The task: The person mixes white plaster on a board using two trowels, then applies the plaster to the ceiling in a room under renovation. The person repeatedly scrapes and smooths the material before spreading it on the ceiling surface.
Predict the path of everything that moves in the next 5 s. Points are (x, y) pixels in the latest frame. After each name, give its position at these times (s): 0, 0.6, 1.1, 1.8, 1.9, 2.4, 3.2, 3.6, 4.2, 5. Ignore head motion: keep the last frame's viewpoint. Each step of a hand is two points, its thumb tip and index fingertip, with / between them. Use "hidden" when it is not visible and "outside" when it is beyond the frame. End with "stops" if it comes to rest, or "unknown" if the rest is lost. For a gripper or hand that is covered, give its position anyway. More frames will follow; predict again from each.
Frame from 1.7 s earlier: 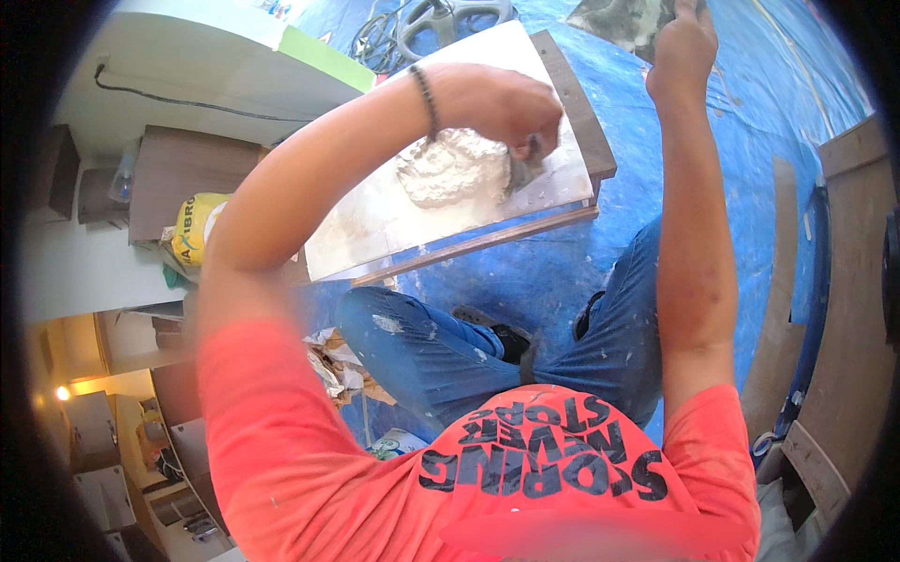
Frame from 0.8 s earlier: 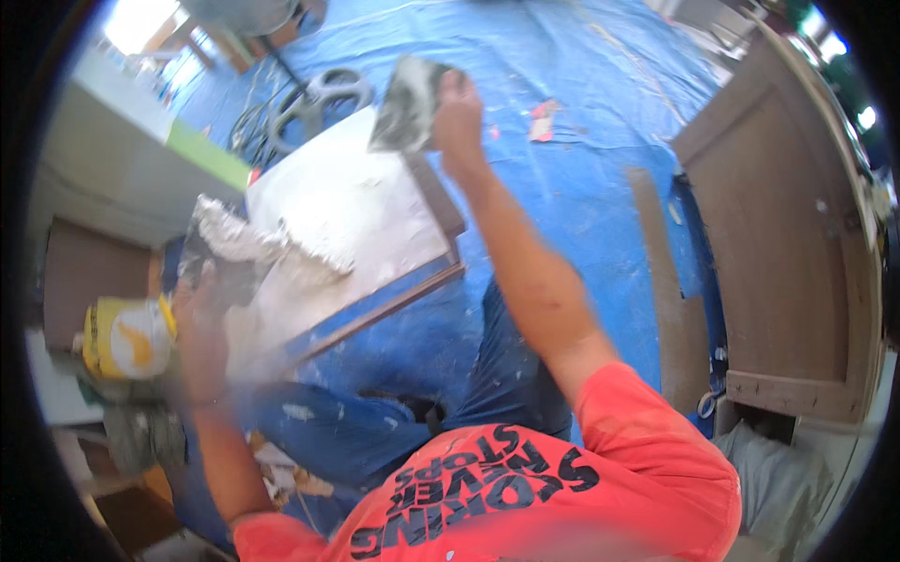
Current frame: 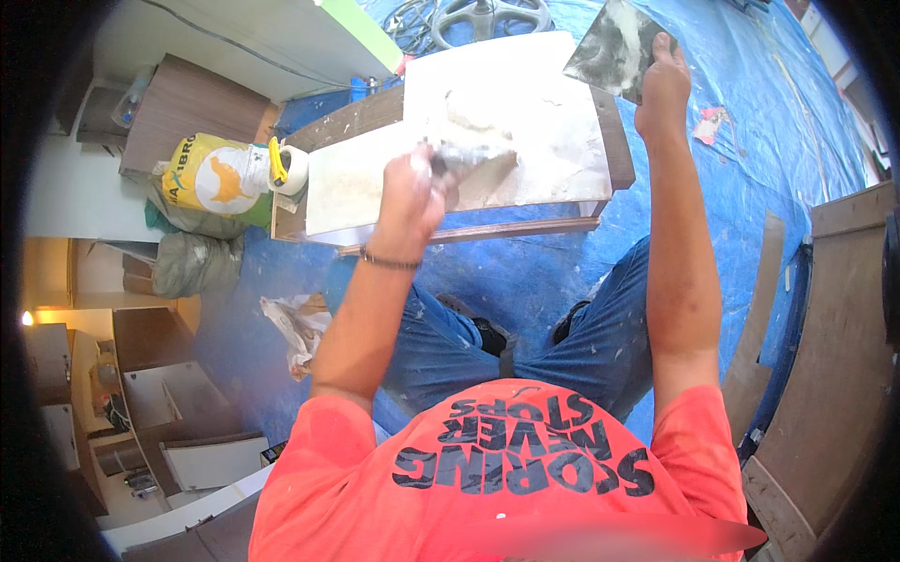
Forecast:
flat metal scraper blade: (467, 157) (489, 124) (493, 137) (485, 83) (490, 112) (482, 103) (494, 111) (488, 97) (482, 77) (455, 26)
plaster-smeared metal scraper blade: (616, 51) (610, 55) (596, 59) (585, 65) (586, 68) (593, 67) stops
mound of white plaster: (475, 140) (476, 115) (490, 123) (503, 134) (503, 140) (503, 142) (504, 145) (503, 141) (500, 138) (488, 132)
left hand: (432, 139)/(446, 132) (475, 144)/(489, 125) (467, 135)/(480, 122) (465, 99)/(474, 85) (469, 115)/(479, 103) (458, 103)/(470, 92) (460, 113)/(479, 97) (464, 99)/(470, 87) (473, 71)/(479, 63) (447, 53)/(441, 41)
right hand: (666, 37)/(650, 31) (651, 36)/(641, 30) (652, 35)/(635, 27) (644, 30)/(627, 24) (645, 35)/(627, 28) (651, 34)/(632, 27) (652, 33)/(631, 25) (654, 36)/(634, 28) (649, 33)/(627, 25) (649, 30)/(630, 22)

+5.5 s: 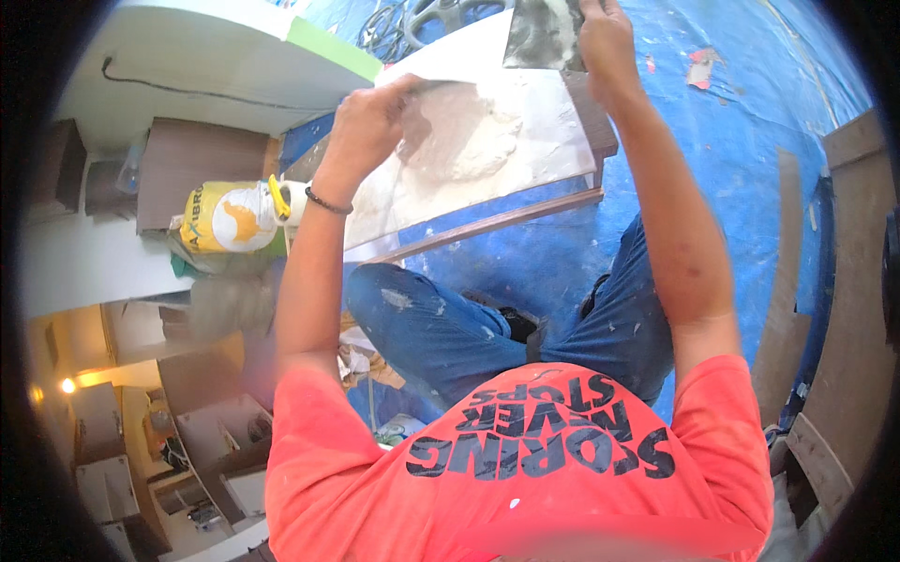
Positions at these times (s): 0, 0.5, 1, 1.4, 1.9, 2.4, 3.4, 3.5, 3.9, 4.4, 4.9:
flat metal scraper blade: (436, 83) (347, 101) (415, 100) (324, 121) (409, 118) (354, 74) (388, 99) (390, 92) (405, 54) (420, 50) (496, 62)
plaster-smeared metal scraper blade: (544, 34) (490, 63) (476, 67) (488, 68) (490, 48) (453, 120) (555, 17) (561, 15) (572, 8) (564, 12) (579, 7)
mound of white plaster: (461, 133) (429, 144) (429, 144) (429, 144) (429, 144) (429, 144) (462, 124) (464, 123) (463, 113) (461, 115) (458, 121)
left hand: (408, 105)/(424, 79) (347, 124)/(340, 111) (401, 137)/(410, 114) (312, 150)/(310, 135) (408, 135)/(401, 103) (326, 91)/(335, 74) (379, 95)/(378, 94) (384, 84)/(383, 84) (400, 52)/(391, 54) (418, 45)/(415, 43) (495, 47)/(509, 31)
right hand: outside (507, 36)/(505, 32) (486, 38)/(464, 39) (494, 47)/(485, 38) (513, 19)/(513, 4) (456, 70)/(435, 74) outside outside outside outside outside

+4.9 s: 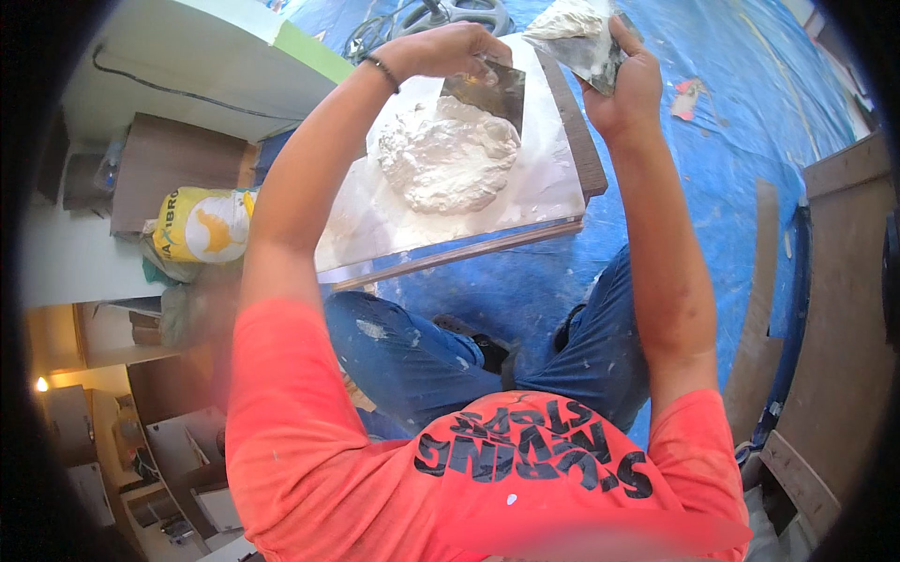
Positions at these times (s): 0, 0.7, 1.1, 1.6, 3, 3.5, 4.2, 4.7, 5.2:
flat metal scraper blade: (488, 91) (371, 111) (338, 132) (406, 143) (401, 66) (410, 66) (411, 54) (417, 141) (313, 151)
plaster-smeared metal scraper blade: (579, 42) (535, 66) (498, 92) (473, 118) (546, 59) (546, 59) (541, 61) (478, 103) (502, 75)
mound of white plaster: (447, 155) (426, 189) stops
left hand: (489, 76)/(505, 61) (347, 139)/(341, 123) (348, 158)/(326, 142) (382, 186)/(396, 154) (383, 82)/(396, 63) (391, 84)/(403, 62) (383, 72)/(394, 51) (421, 162)/(417, 125) (316, 176)/(300, 155)
right hand: (615, 21)/(596, 13) (555, 38)/(549, 33) (511, 65)/(499, 62) (487, 82)/(464, 80) (572, 35)/(553, 30) (575, 32)/(558, 26) (569, 37)/(551, 33) (500, 72)/(476, 69) (536, 40)/(505, 36)

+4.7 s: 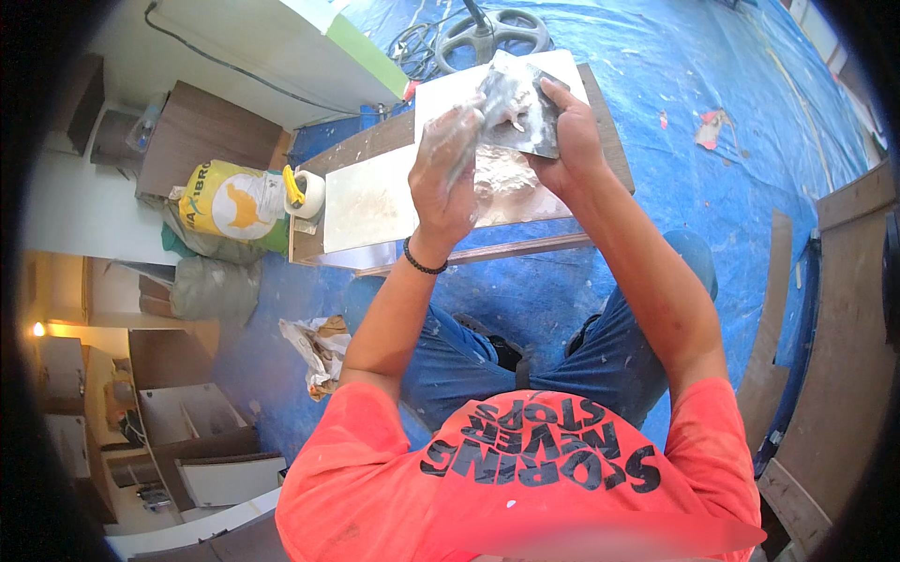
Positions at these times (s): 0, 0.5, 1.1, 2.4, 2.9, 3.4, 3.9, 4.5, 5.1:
flat metal scraper blade: (471, 129) (373, 127) (452, 180) (399, 145) (391, 150) (407, 201) (454, 195) (443, 208) (404, 145)
plaster-smeared metal scraper blade: (523, 107) (548, 83) (511, 102) (503, 133) (500, 136) (521, 114) (485, 142) (483, 160) (503, 134)
left hand: (471, 150)/(474, 114) (369, 151)/(355, 130) (424, 173)/(426, 150) (356, 159)/(355, 142) (356, 153)/(373, 132) (379, 198)/(384, 178) (419, 192)/(406, 173) (436, 223)/(436, 200) (374, 160)/(369, 142)
right hand: (546, 80)/(524, 76) (580, 55)/(553, 49) (545, 64)/(507, 67) (538, 90)/(517, 88) (530, 85)/(501, 90) (557, 75)/(533, 72) (497, 100)/(479, 112) (507, 119)/(473, 121) (533, 93)/(514, 90)

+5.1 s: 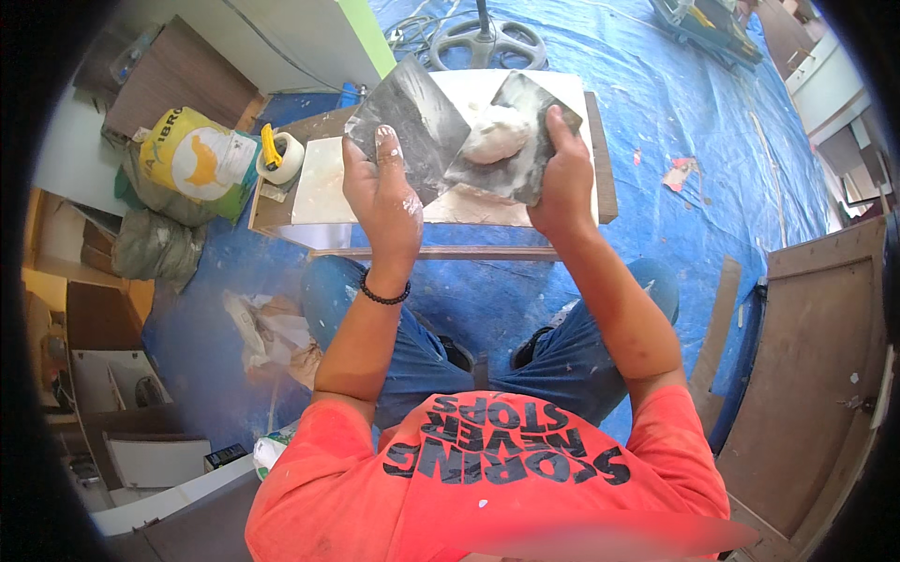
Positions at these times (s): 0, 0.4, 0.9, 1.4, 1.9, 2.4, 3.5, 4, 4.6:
flat metal scraper blade: (409, 126) (343, 172) (361, 180) (358, 130) (357, 178) (390, 183) (370, 241) (392, 236) (546, 77)
plaster-smeared metal scraper blade: (515, 138) (571, 113) (567, 141) (572, 134) (573, 142) (583, 160) (588, 186) (623, 154) (769, 84)
white mixing board: (471, 155) (471, 155) (471, 155) (471, 155) (471, 155) (479, 154) (478, 181) (505, 153) (647, 46)
mound of white plaster: (471, 163) (471, 163) (471, 163) (471, 163) (471, 163) (471, 163) (492, 117) (489, 76) outside
left hand: (392, 131)/(388, 113) (317, 177)/(315, 165) (350, 171)/(343, 162) (365, 140)/(369, 134) (349, 167)/(347, 159) (329, 184)/(299, 186) (291, 198)/(291, 200) (314, 197)/(317, 210) (465, 14)/(461, 34)
right hand: (555, 108)/(534, 100) (607, 92)/(583, 85) (579, 114)/(572, 123) (591, 107)/(581, 113) (584, 110)/(580, 120) (592, 126)/(619, 132) (624, 192)/(606, 214) (664, 141)/(628, 161) (790, 91)/(768, 114)

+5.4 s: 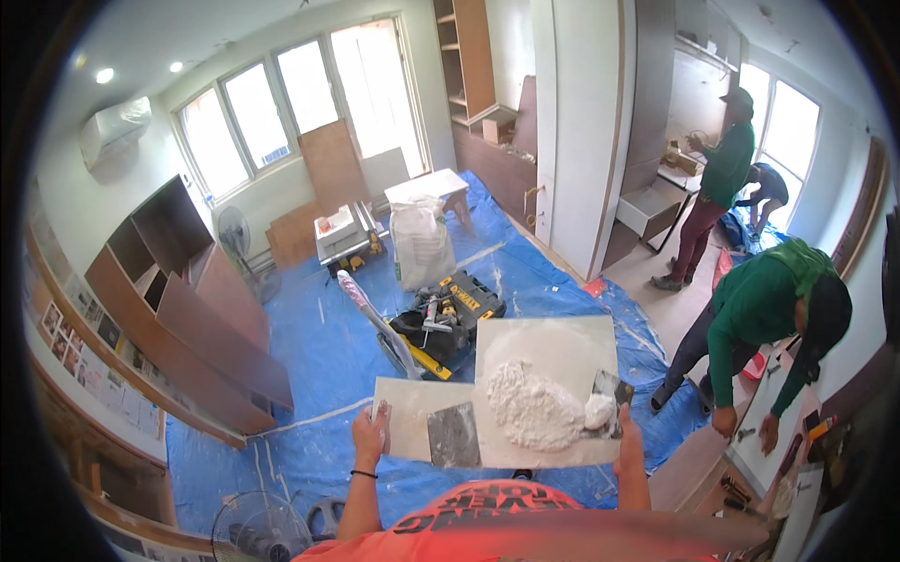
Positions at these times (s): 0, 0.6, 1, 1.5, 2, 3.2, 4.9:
flat metal scraper blade: (453, 436) (482, 284) (513, 206) (497, 179) (461, 165) (394, 207) (389, 199)
plaster-smeared metal scraper blade: (607, 405) (567, 210) (570, 161) (534, 132) (484, 123) (416, 174) (412, 181)
white mixing board: (517, 400) (519, 244) (537, 185) (510, 156) (470, 147) (404, 192) (397, 190)
mound of white plaster: (534, 407) (530, 239) (548, 181) (518, 151) (472, 140) (406, 187) (400, 188)
white woven sack with green print: (420, 243) (420, 243) (420, 243) (420, 243) (420, 243) (420, 243) (420, 277)
left hand: (382, 401)/(378, 415) (425, 285)/(421, 297) (470, 205)/(465, 217) (456, 194)/(455, 205) (430, 182)/(428, 191) (362, 226)/(359, 230) (415, 295)/(414, 303)
right hand: (626, 405)/(607, 407) (594, 244)/(587, 257) (605, 197)/(597, 208) (558, 159)/(554, 167) (505, 149)/(505, 154) (431, 187)/(435, 199) (415, 231)/(410, 233)

